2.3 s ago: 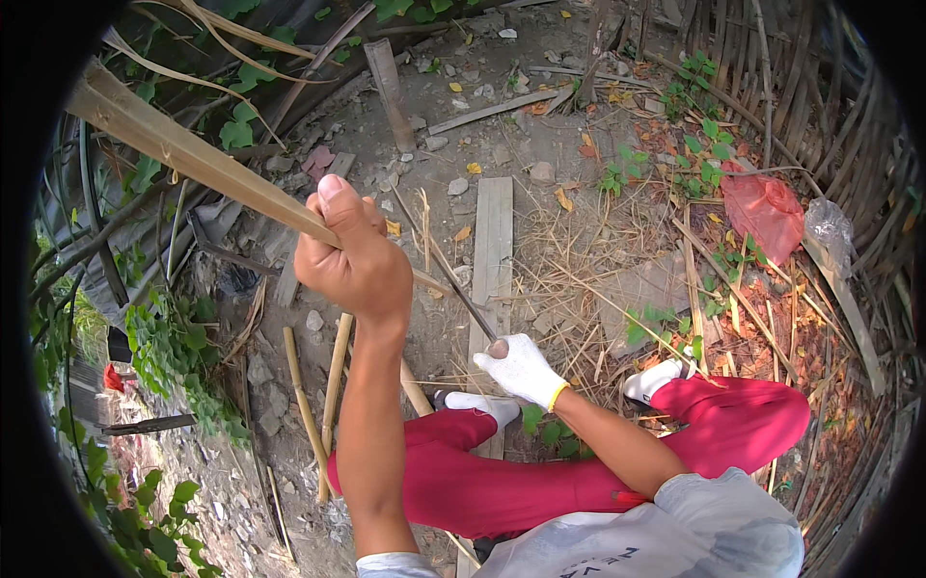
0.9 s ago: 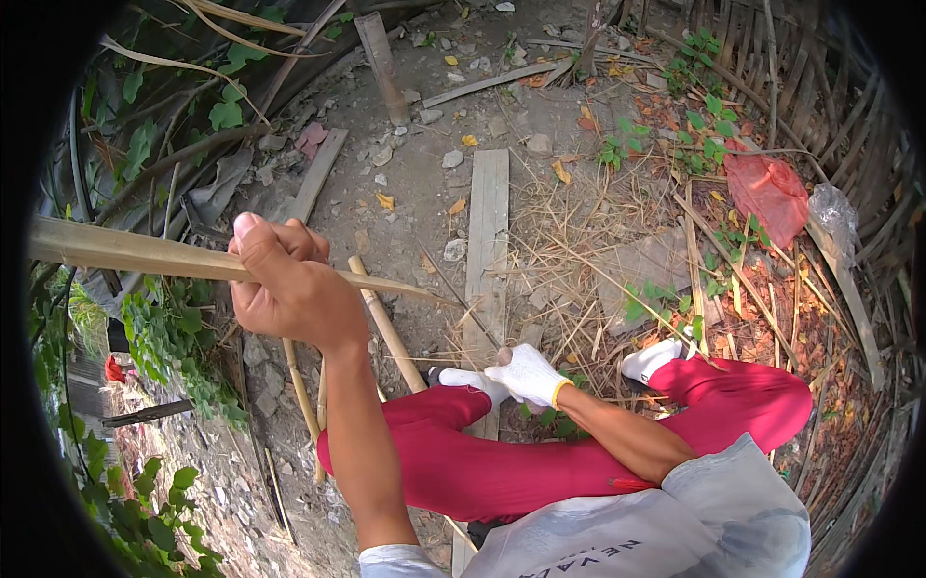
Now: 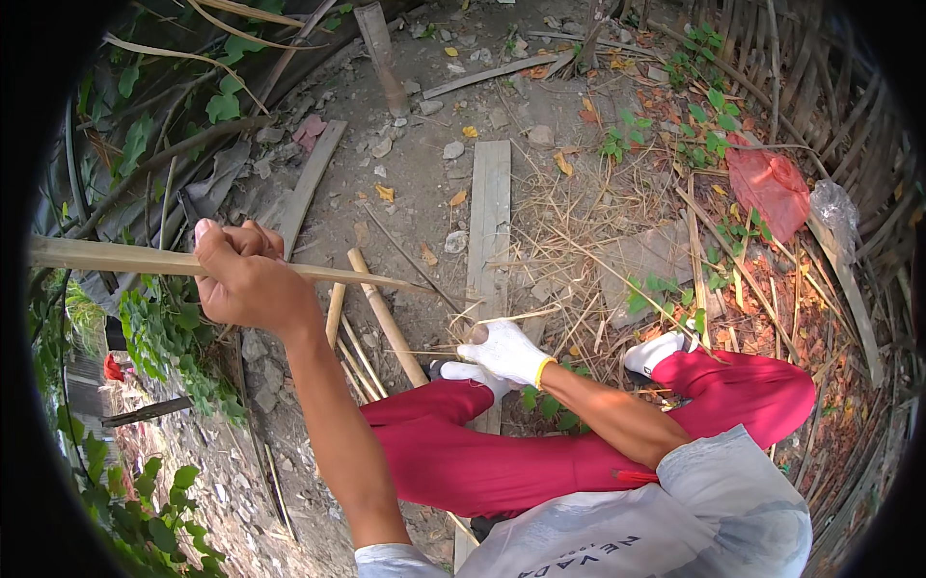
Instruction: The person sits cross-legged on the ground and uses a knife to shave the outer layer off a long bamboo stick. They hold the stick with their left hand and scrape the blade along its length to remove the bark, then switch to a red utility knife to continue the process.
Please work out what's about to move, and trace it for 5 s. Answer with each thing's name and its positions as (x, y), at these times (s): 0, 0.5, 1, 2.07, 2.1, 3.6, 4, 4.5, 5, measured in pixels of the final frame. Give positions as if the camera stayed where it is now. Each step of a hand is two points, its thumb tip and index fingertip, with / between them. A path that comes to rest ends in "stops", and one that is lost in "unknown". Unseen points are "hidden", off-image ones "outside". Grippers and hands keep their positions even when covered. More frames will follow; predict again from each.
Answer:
long split bamboo strip: (304, 272) (313, 279) (295, 287) (329, 282) (333, 282) (320, 270) (315, 271) (297, 279) (303, 256)
long machete knife: (425, 277) (386, 260) (357, 263) (340, 249) (357, 252) (455, 310) (485, 321) (465, 325) (488, 330)
left hand: (200, 221)/(237, 258) (209, 225)/(253, 269) (197, 244)/(232, 270) (228, 225)/(272, 266) (230, 223)/(274, 265) (214, 219)/(247, 258) (210, 220)/(245, 253) (188, 238)/(214, 245) (200, 209)/(237, 224)
right hand: (464, 351)/(481, 353) (450, 352)/(464, 359) (416, 357)/(438, 368) (442, 344)/(454, 345) (445, 343)/(455, 345) (495, 367)/(509, 369) (509, 372)/(518, 371) (505, 374)/(516, 372) (522, 379)/(531, 386)

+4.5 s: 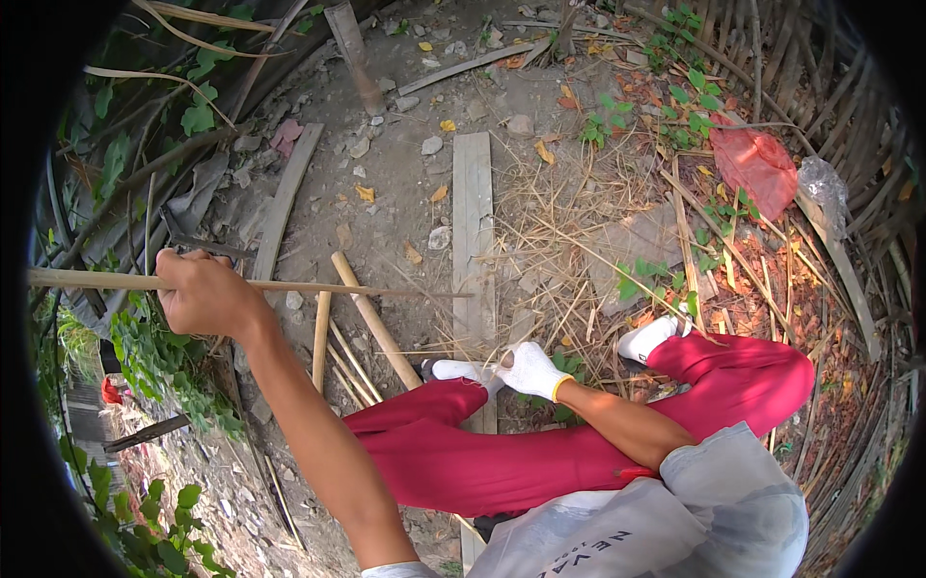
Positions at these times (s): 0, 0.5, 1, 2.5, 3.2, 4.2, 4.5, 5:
long split bamboo strip: (278, 286) (281, 263) (281, 265) (283, 263) (312, 316) (319, 294) (324, 290) (337, 301)
long machete knife: (456, 321) (479, 324) (521, 330) (597, 234) (681, 178) hidden hidden hidden
left hand: (165, 253)/(192, 258) (175, 222)/(213, 234) (171, 226)/(212, 237) (147, 479)/(184, 477) (149, 471)/(185, 482) (155, 461)/(186, 468) (195, 420)/(222, 426) (216, 421)/(236, 429)
right hand: (499, 369)/(510, 366) (517, 373)/(526, 379) (554, 386)/(557, 385) (624, 279)/(641, 273) (746, 221)/(748, 204) (838, 353)/(849, 348) (646, 464)/(647, 448) (652, 467)/(644, 453)

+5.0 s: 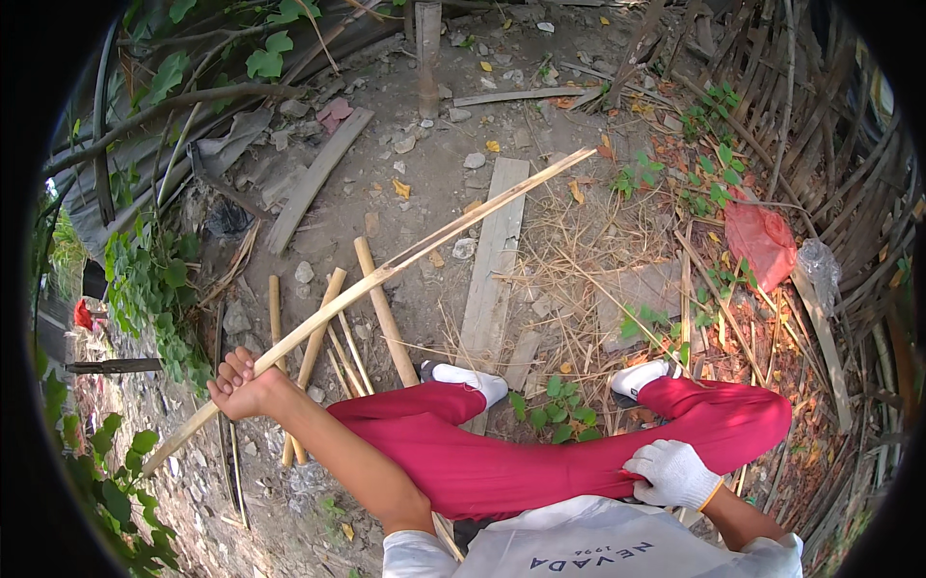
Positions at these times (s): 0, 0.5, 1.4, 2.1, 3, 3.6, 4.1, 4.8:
long split bamboo strip: (362, 286) (371, 288) (382, 308) (393, 301) (386, 298) (439, 327) (458, 357) (505, 348)
red utility knife: (637, 471) (691, 387) (594, 312) (597, 288) (606, 294) (566, 269) (516, 304) (567, 307)
left hand: (206, 380)/(228, 393) (208, 373)/(230, 389) (232, 367)/(250, 382) (231, 363)/(251, 377) (230, 366)/(250, 380) (261, 456)/(293, 463) (417, 536)/(395, 508) (503, 350)/(509, 363)
right hand: (639, 482)/(633, 469) (693, 361)/(680, 354) (593, 314)/(587, 298) (600, 307)/(592, 291) (606, 302)/(596, 296) (537, 256)/(535, 269) (479, 310)/(472, 325) (566, 315)/(569, 298)

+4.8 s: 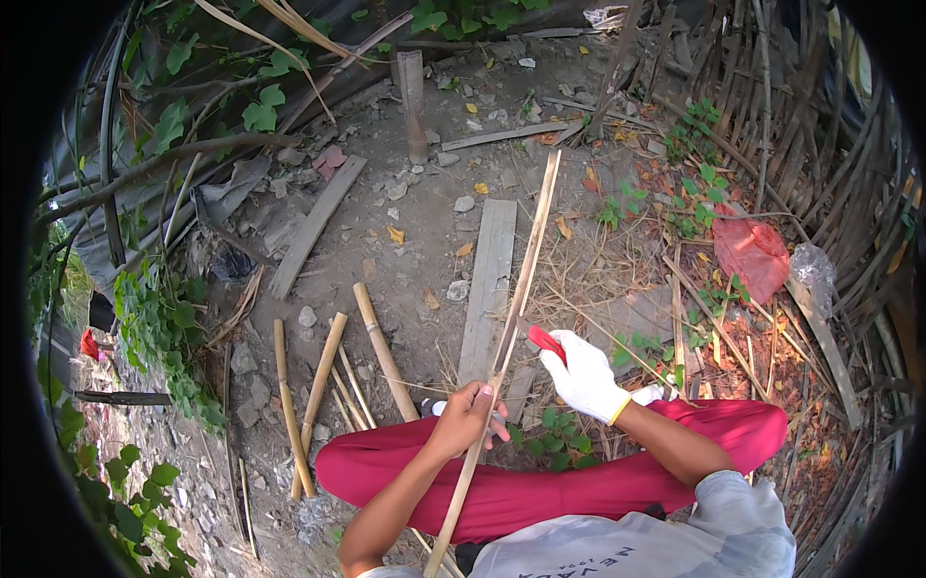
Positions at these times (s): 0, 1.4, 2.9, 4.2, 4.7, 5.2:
long split bamboo strip: (493, 384) (468, 387) (492, 412) (474, 397) (473, 400) (493, 425)
red utility knife: (548, 344) (490, 356) (598, 324) (512, 371) (495, 369) (566, 261)
left hand: (491, 386)/(499, 397) (462, 387)/(474, 398) (490, 415)/(495, 422) (467, 394)/(482, 408) (467, 398)/(475, 419) (484, 429)/(486, 452)
right hand: (549, 351)/(552, 334) (488, 366)/(507, 355) (580, 335)/(599, 336) (505, 374)/(523, 373) (503, 370)/(509, 369) (575, 266)/(580, 266)

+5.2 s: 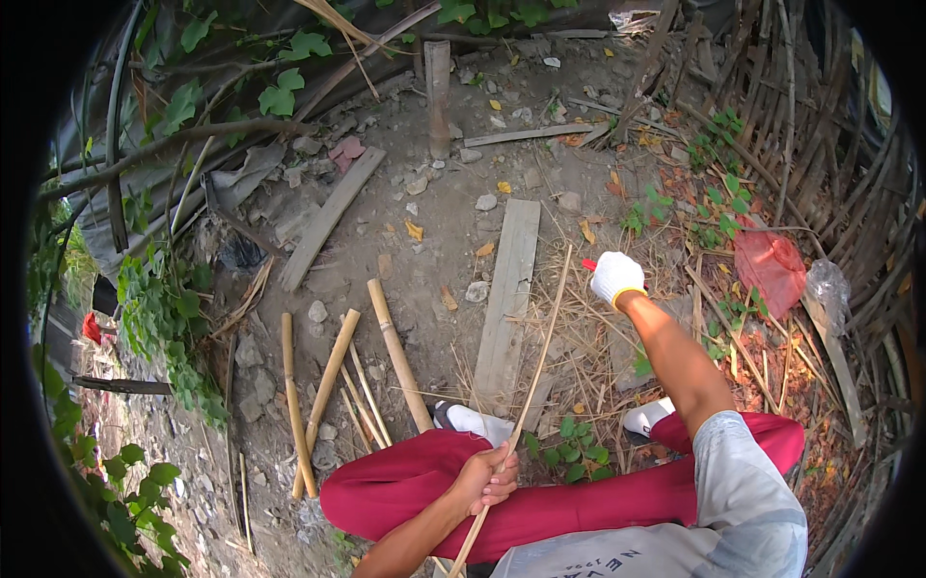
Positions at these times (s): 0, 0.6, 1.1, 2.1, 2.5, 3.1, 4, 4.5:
long split bamboo strip: (515, 436) (494, 405) (502, 401) (498, 403) (494, 410) (483, 435) (478, 469) (476, 477)
red utility knife: (593, 267) (560, 364) (525, 388) (523, 392) (516, 392) (512, 332) (523, 330) (585, 292)
left hand: (505, 441)/(507, 465) (495, 407)/(501, 420) (503, 416)/(515, 426) (483, 408)/(510, 422) (483, 413)/(498, 442) (472, 442)/(489, 473) (459, 512)/(475, 539) (439, 545)/(447, 555)
right hand: (603, 273)/(607, 273) (542, 372)/(566, 372) (528, 391)/(538, 391) (521, 397)/(536, 395) (527, 394)/(532, 390) (526, 334)/(529, 334) (535, 327)/(537, 327) (591, 297)/(594, 299)

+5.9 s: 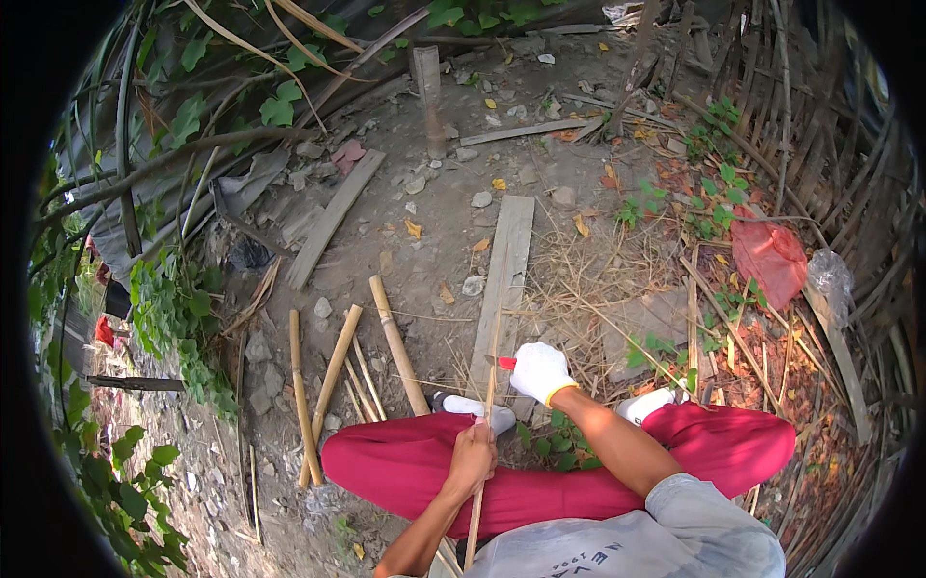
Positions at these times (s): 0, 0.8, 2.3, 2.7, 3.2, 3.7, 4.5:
long split bamboo strip: (488, 415) (460, 441) (491, 407) (487, 406) (487, 447) (467, 447) (499, 406)
red utility knife: (511, 364) (598, 300) (524, 389) (511, 374) (538, 316) (590, 313) (522, 385)
left hand: (482, 420)/(492, 443) (457, 473)/(465, 488) (479, 412)/(493, 432) (480, 408)/(491, 430) (476, 466)/(483, 489) (453, 473)/(465, 497) (491, 401)/(503, 425)
right hand: (523, 366)/(529, 366) (603, 307)/(608, 304) (526, 393)/(534, 392) (523, 379)/(529, 376) (551, 318)/(555, 317) (592, 326)/(598, 324) (536, 385)/(540, 384)

